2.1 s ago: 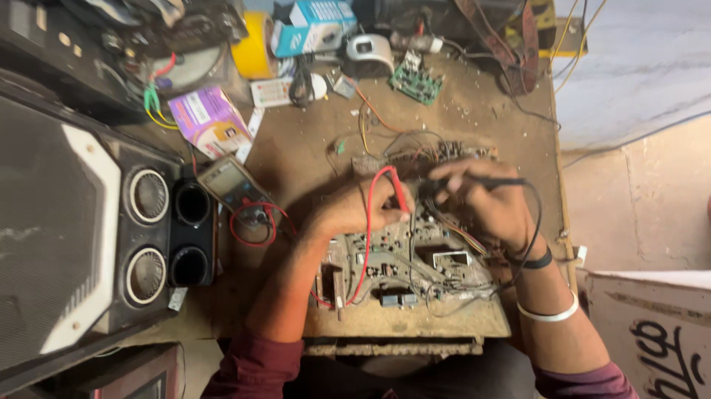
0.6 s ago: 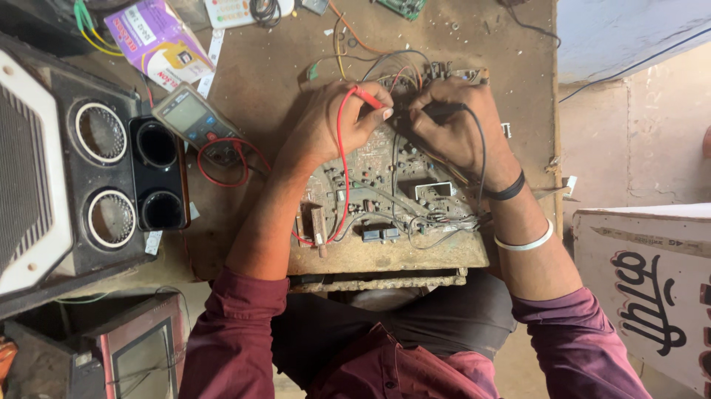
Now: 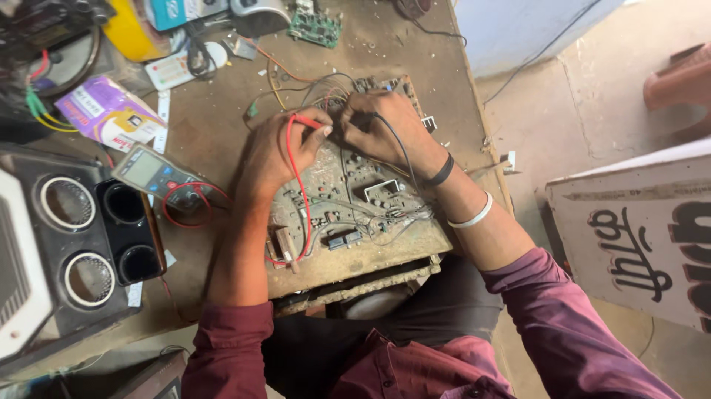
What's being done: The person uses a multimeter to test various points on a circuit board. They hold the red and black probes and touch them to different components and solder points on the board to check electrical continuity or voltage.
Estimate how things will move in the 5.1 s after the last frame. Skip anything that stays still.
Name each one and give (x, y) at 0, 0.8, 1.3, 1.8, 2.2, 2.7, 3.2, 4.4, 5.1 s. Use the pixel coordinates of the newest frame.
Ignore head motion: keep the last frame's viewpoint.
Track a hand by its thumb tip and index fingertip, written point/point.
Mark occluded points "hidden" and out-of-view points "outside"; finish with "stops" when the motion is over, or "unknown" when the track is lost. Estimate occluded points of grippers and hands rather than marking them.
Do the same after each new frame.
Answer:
red multimeter probe: (309, 122) (310, 122) (313, 121) (310, 123) (309, 123) (317, 127) (314, 123) (295, 116) (294, 117)
black multimeter probe: (361, 115) (358, 121) (357, 131) (359, 130) (358, 129) (360, 131) (354, 128) (365, 116) (383, 107)
left hand: (330, 128)/(326, 119) (327, 130)/(323, 124) (328, 131)/(322, 119) (333, 130)/(326, 124) (332, 128)/(325, 121) (331, 129)/(322, 122) (327, 132)/(320, 123) (315, 121)/(308, 116) (318, 119)/(313, 115)
right hand: (345, 126)/(351, 122) (339, 130)/(344, 123) (339, 139)/(346, 131) (343, 137)/(350, 126) (343, 137)/(351, 129) (340, 138)/(347, 125) (336, 137)/(341, 127) (344, 119)/(345, 122) (359, 107)/(358, 109)

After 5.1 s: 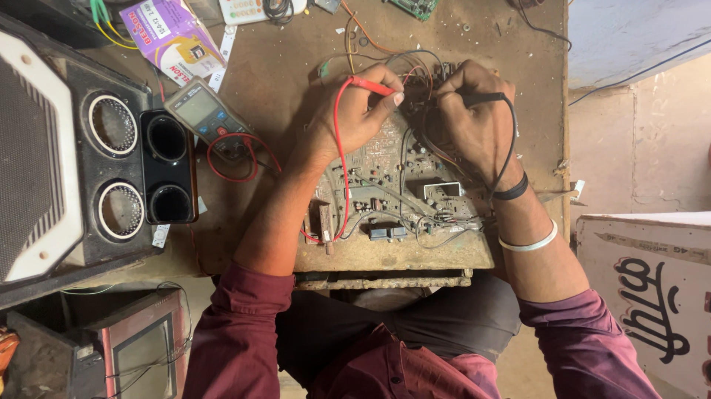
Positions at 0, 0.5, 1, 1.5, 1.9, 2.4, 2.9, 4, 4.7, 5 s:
red multimeter probe: (374, 88) (380, 92) (378, 91) (377, 91) (376, 91) (372, 93) (383, 111) (300, 91) stops
black multimeter probe: (477, 99) (471, 98) (468, 100) (462, 103) (455, 89) stops
left hand: (401, 96)/(395, 90) (402, 104)/(397, 94) (403, 104)/(397, 96) (401, 104)/(394, 96) (401, 103)/(393, 97) (396, 107)/(391, 101) (402, 123)/(402, 113) (332, 117)/(323, 117) stops
right hand: (450, 93)/(446, 95) (442, 94)/(441, 99) (437, 99)/(435, 99) (428, 99)/(432, 103) (422, 97)/(427, 92) (419, 96)/(424, 94) stops

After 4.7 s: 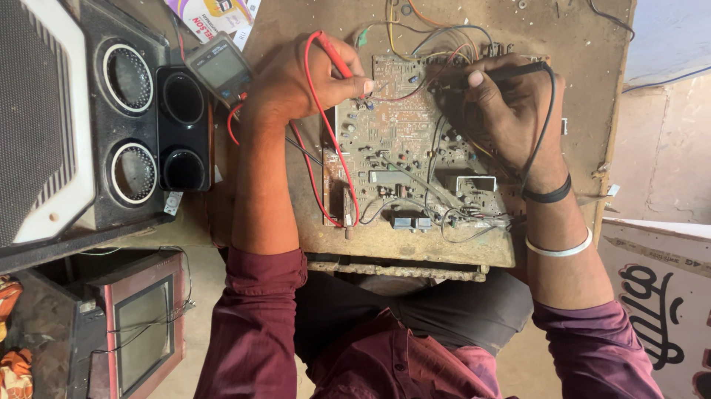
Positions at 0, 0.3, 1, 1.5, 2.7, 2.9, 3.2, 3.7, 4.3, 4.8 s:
red multimeter probe: (337, 59) (341, 61) (368, 57) (383, 59) (394, 62) (396, 63) (399, 62) (402, 60) (398, 60) (399, 55)
black multimeter probe: (509, 72) (510, 72) (513, 87) (516, 90) (513, 90) (512, 91) (512, 93) (518, 91) (512, 94) (511, 89)
left hand: (366, 88)/(355, 82) (367, 90)/(357, 84) (396, 74)/(392, 61) (399, 68)/(401, 56) (414, 71)/(417, 58) (412, 69)/(417, 58) (416, 66)/(420, 54) stops
right hand: (471, 72)/(472, 76) (472, 72)/(473, 76) (478, 83)/(480, 83) (489, 88)/(484, 91) (484, 90)/(483, 84) stops

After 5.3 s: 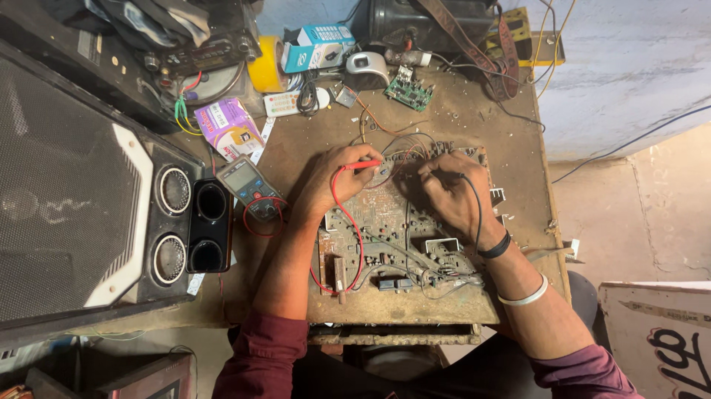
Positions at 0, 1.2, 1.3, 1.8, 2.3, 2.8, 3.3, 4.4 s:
black multimeter probe: (446, 174) (442, 180) (441, 181) (433, 191) (441, 182) (470, 171) (471, 169) (434, 185)
left hand: (377, 172)/(377, 159) (378, 171)/(379, 160) (379, 169)/(379, 160) (376, 170)/(377, 160) (376, 171)/(377, 159) (397, 177)/(398, 164) (401, 163)/(403, 156) (404, 174)/(406, 168)
right hand: (430, 176)/(426, 170) (423, 182)/(417, 172) (423, 183)/(417, 173) (407, 190)/(399, 178) (419, 176)/(412, 174) (433, 166)/(425, 162) (448, 155)/(437, 129) (413, 176)/(418, 158)

